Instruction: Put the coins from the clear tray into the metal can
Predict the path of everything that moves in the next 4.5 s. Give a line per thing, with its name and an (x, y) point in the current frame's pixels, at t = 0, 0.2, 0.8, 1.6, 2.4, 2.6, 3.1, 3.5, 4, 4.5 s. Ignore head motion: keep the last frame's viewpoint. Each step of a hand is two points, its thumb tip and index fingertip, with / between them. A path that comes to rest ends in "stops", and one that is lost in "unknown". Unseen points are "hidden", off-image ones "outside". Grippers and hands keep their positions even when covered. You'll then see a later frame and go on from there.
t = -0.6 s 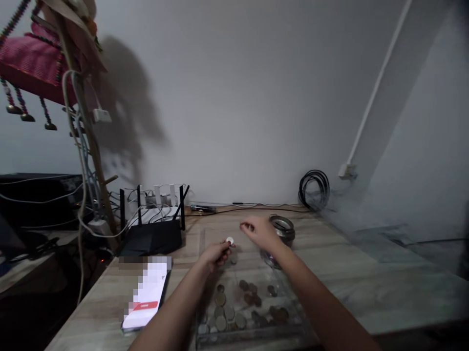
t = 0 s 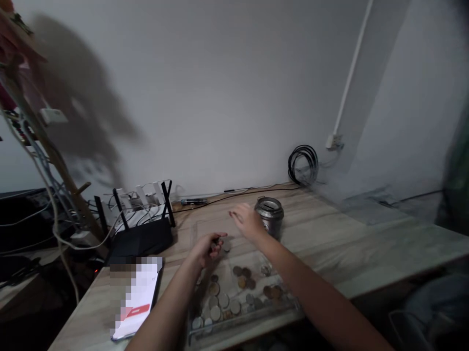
silver coin: (231, 214) (265, 196) hidden hidden hidden hidden hidden hidden hidden hidden
silver coin: hidden hidden (221, 232) (265, 192) hidden hidden hidden hidden hidden hidden
silver coin: hidden hidden hidden hidden hidden hidden (223, 236) (227, 235) (227, 233) (260, 200)
left hand: (220, 236)/(225, 235) (219, 238)/(221, 232) (224, 230)/(221, 235) (218, 243)/(222, 233) (223, 238)/(223, 231) (231, 242)/(231, 235) (228, 236)/(226, 241) (229, 235)/(229, 244) (228, 236)/(229, 245) (224, 239)/(227, 238)
right hand: (232, 215)/(229, 216) (265, 194)/(263, 192) (265, 194)/(262, 192) (266, 195)/(262, 191) (238, 215)/(234, 216) (226, 238)/(222, 241) (271, 197)/(268, 197) (270, 200)/(267, 199) (228, 230)/(227, 235) (260, 202)/(255, 200)

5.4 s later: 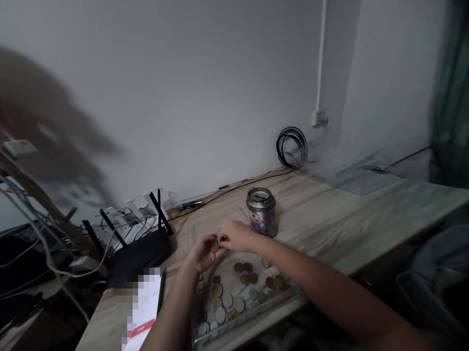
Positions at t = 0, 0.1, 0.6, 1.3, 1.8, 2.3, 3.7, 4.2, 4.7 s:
left hand: (217, 239)/(221, 236) (218, 241)/(224, 235) (216, 233)/(225, 234) (213, 229)/(224, 233) (211, 228)/(222, 231) (199, 223)/(217, 221) (210, 232)/(212, 231) (235, 302)/(230, 288) unknown
right hand: (219, 244)/(218, 242) (222, 228)/(222, 228) (260, 191)/(260, 194) (220, 243)/(217, 243) (260, 193)/(260, 193) (217, 246)/(214, 241) (219, 252)/(216, 240) (275, 294)/(253, 278) (282, 283)/(280, 292)

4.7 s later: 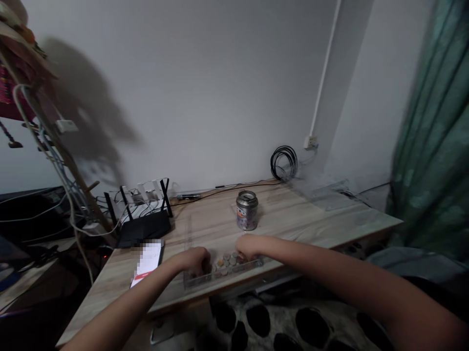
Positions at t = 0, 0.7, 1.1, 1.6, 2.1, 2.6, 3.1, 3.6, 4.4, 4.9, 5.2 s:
handful of coins: hidden hidden (207, 252) (204, 255) (202, 251) (200, 248) (202, 248) (195, 250) stops
right hand: (252, 258)/(249, 262) (222, 246)/(218, 242) (243, 266)/(231, 258) (246, 260)/(245, 261) (223, 251)/(223, 244) (231, 270)/(226, 270) (210, 235)/(209, 235) (215, 273)/(208, 272) (223, 271)/(215, 271) (213, 275)/(210, 274) (210, 275)/(202, 276)

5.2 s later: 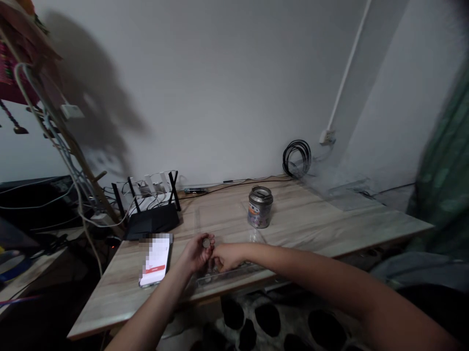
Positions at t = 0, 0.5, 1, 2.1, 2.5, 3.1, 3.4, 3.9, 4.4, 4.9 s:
handful of coins: (206, 248) (207, 237) (218, 223) (220, 223) (220, 227) (219, 226) (217, 224) (218, 223) stops
silver coin: hidden hidden hidden (223, 213) (238, 191) hidden hidden hidden hidden hidden
left hand: (209, 236)/(211, 236) (211, 227)/(213, 228) (223, 210)/(226, 220) (225, 212)/(227, 218) (223, 218)/(227, 220) (225, 220)/(227, 220) (222, 215)/(222, 217) (221, 222)/(224, 217) stops
right hand: (222, 273)/(213, 273) (230, 262)/(227, 262) (219, 216)/(218, 219) (231, 200)/(229, 202) (241, 191)/(239, 193) (249, 186)/(246, 186) (222, 215)/(223, 217) (260, 187)/(258, 186) (229, 209)/(228, 208) (229, 203)/(227, 204)

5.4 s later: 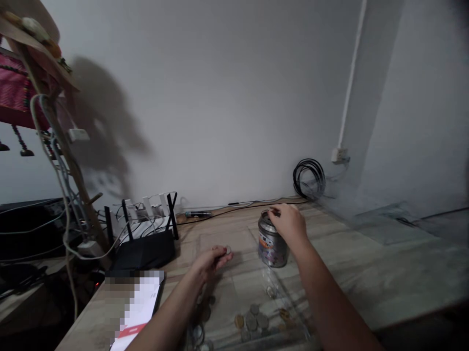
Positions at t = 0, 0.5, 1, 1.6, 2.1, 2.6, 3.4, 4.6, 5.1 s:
silver coin: hidden hidden hidden (228, 253) (274, 214) hidden hidden hidden hidden
left hand: (226, 250)/(225, 249) (225, 249)/(227, 249) (226, 254)/(228, 249) (224, 248)/(230, 250) (225, 255)/(228, 248) (226, 250)/(226, 242) (224, 253)/(227, 246) (223, 249)/(231, 253) (215, 237)/(216, 247)
right hand: (271, 211)/(270, 210) (228, 247)/(224, 245) (273, 215)/(271, 216) (227, 249)/(227, 251) (275, 213)/(272, 213) (246, 223)/(241, 222) (272, 215)/(269, 214) (250, 220)/(246, 218) (262, 212)/(260, 209)

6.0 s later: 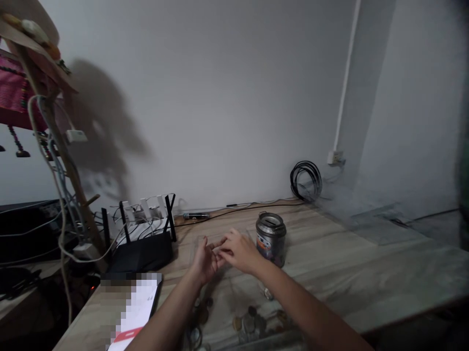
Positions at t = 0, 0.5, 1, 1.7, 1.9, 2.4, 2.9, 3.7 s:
handful of coins: hidden hidden hidden (195, 333) (195, 338) (198, 335) (215, 270) (220, 278)
left hand: (210, 236)/(223, 241) (209, 235)/(222, 240) (204, 237)/(214, 240) (197, 236)/(205, 238) (198, 237)/(206, 240) (213, 244)/(216, 246) (225, 255)/(222, 268) (234, 268)/(228, 281)
right hand: (220, 255)/(219, 253) (261, 216)/(260, 217) (251, 220)/(248, 221) outside/(192, 317) outside/(196, 331) outside unknown

